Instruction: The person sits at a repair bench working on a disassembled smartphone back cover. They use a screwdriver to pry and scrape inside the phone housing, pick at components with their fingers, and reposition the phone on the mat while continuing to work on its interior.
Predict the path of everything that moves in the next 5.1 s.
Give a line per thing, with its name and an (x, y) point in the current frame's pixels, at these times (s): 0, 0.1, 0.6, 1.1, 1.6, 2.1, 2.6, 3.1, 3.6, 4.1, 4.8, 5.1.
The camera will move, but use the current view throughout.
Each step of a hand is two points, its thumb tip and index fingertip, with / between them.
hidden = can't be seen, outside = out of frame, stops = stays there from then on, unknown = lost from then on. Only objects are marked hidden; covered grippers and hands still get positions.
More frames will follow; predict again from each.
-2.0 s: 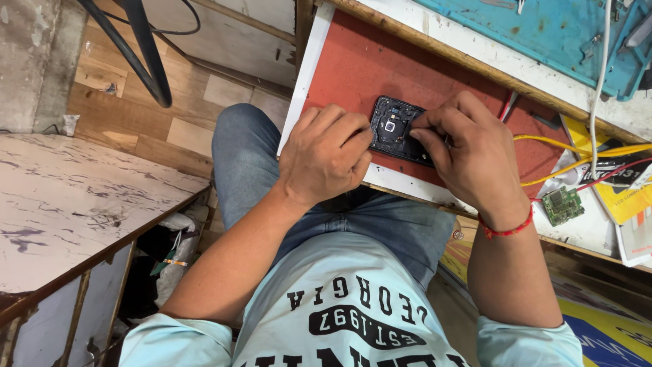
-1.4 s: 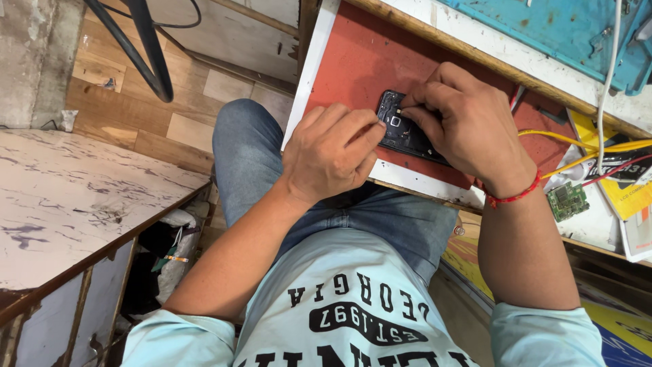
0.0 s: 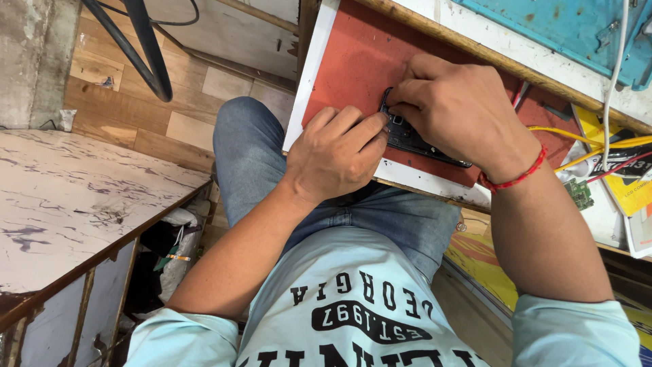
black opened smartphone: (414, 137) (413, 138) (404, 132) (423, 129) (426, 121) (428, 116) (418, 108) (411, 107) (411, 107) (411, 105) (412, 98) (412, 98)
blue screwdriver with black cap: hidden hidden hidden (496, 82) (443, 111) (469, 100) (457, 97) (452, 97) (456, 94) (456, 93) (451, 101) (450, 102)
left hand: (376, 143)/(376, 137) (376, 144)/(376, 138) (376, 139)/(375, 135) (377, 139)/(379, 130) (391, 130)/(377, 120) (385, 127)/(381, 114) (384, 129)/(387, 113) (384, 131)/(387, 115) (384, 129)/(387, 113) (385, 128)/(386, 111) (390, 116)/(379, 103) (387, 114)/(381, 105)
right hand: (401, 110)/(397, 103) (402, 108)/(399, 106) (407, 117)/(385, 101) (454, 83)/(467, 58) (474, 94)/(500, 100) (440, 101)/(513, 99) (427, 101)/(493, 96) (427, 98)/(493, 92) (429, 95)/(496, 91) (428, 93)/(497, 89) (424, 103)/(496, 101) (422, 105)/(492, 101)

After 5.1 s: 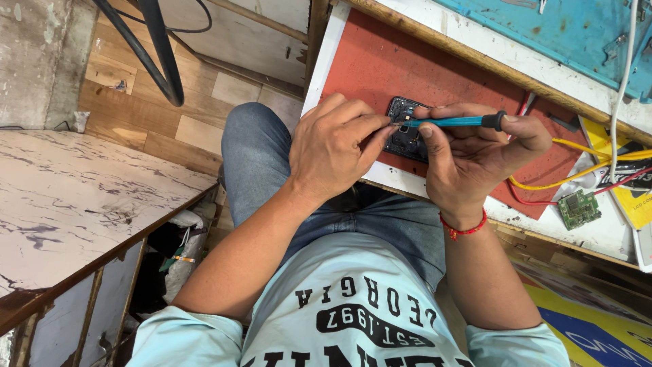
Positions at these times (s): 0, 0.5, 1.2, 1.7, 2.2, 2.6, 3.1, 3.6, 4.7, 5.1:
black opened smartphone: (413, 136) (413, 136) (413, 136) (413, 136) (413, 136) (413, 136) (413, 136) (413, 136) (413, 136) (430, 125)
blue screwdriver with black cap: (452, 122) (458, 121) (457, 123) (454, 130) (453, 132) (450, 132) (451, 129) (467, 119) (460, 114) (507, 106)
left hand: (391, 131)/(385, 122) (389, 128)/(386, 120) (393, 131)/(385, 125) (388, 129)/(385, 125) (392, 128)/(387, 126) (392, 128)/(385, 125) (391, 128)/(385, 123) (380, 124)/(381, 112) (373, 121)/(376, 111) (401, 150)/(397, 109)
right hand: (425, 124)/(493, 123) (434, 120)/(506, 121) (433, 124)/(505, 121) (426, 127)/(501, 129) (427, 129)/(501, 133) (423, 129)/(496, 131) (424, 126)/(498, 128) (444, 113)/(516, 122) (436, 115)/(501, 114) (476, 110)/(533, 85)

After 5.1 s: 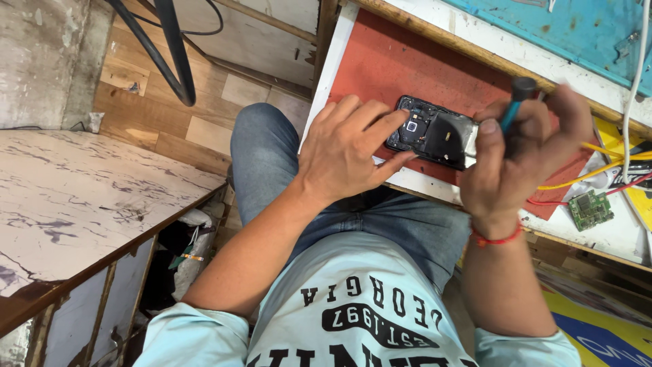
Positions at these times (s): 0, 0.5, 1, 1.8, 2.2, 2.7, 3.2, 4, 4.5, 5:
black opened smartphone: (432, 133) (421, 137) (420, 137) (423, 135) (427, 141) (422, 138) (428, 132) (420, 133) (420, 131) (416, 135)
blue screwdriver with black cap: (511, 112) (430, 123) (430, 125) (440, 116) (436, 115) (433, 115) (453, 94) (452, 86) (455, 82) (429, 109)
left hand: (406, 155)/(402, 114) (395, 149)/(392, 142) (395, 150)/(399, 140) (399, 129)/(397, 121) (388, 128)/(389, 128) (385, 120)/(383, 117) (379, 122)/(371, 115) (408, 72)/(411, 87) (398, 97)/(402, 83) (408, 155)/(395, 137)
right hand: (481, 116)/(538, 92) (424, 136)/(411, 104) (428, 135)/(408, 111) (428, 128)/(427, 111) (425, 128)/(425, 112) (424, 129)/(423, 110) (428, 101)/(437, 89) (425, 83)/(428, 80) (432, 86)/(436, 86) (417, 120)/(423, 108)

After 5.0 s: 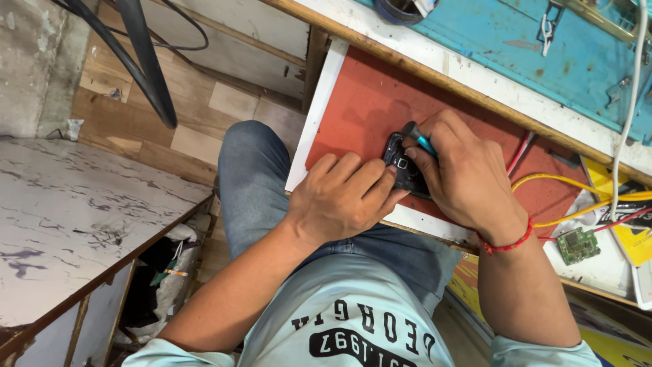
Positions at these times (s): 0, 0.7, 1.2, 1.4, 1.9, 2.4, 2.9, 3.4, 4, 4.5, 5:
black opened smartphone: (410, 168) (410, 170) (408, 170) (409, 169) (416, 166) (432, 168) (430, 169) (427, 168) stops
blue screwdriver with black cap: (423, 142) (420, 143) (408, 154) (413, 159) (424, 142) (481, 117) (462, 121) (459, 126) (456, 126) stops
right hand: (411, 152)/(417, 141) (405, 149)/(409, 139) (420, 158)/(405, 144) (425, 162)/(401, 143) (418, 145)/(417, 134) (471, 119)/(508, 79) (443, 124)/(513, 116) (436, 129)/(504, 123) (436, 125)/(506, 123) (435, 127)/(509, 122) (432, 130)/(504, 129)

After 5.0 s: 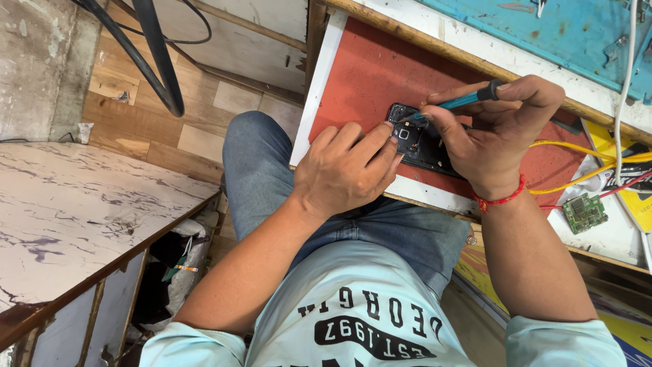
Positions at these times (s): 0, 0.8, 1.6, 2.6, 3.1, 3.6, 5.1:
left hand: (395, 157)/(388, 145) (395, 156)/(388, 144) (396, 155)/(389, 143) (396, 155)/(392, 127) (395, 155)/(392, 125) (395, 153)/(392, 124) (389, 140)/(382, 120)

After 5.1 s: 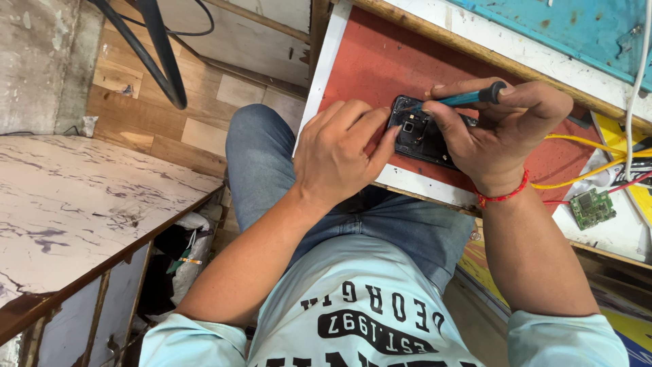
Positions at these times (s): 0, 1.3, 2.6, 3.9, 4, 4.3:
blue screwdriver with black cap: (461, 99) (447, 110) stops
right hand: (430, 105)/(503, 93) (416, 117)/(494, 106) (426, 111)/(498, 101) (427, 107)/(497, 100) (427, 108)/(498, 102) (427, 110)/(495, 108)

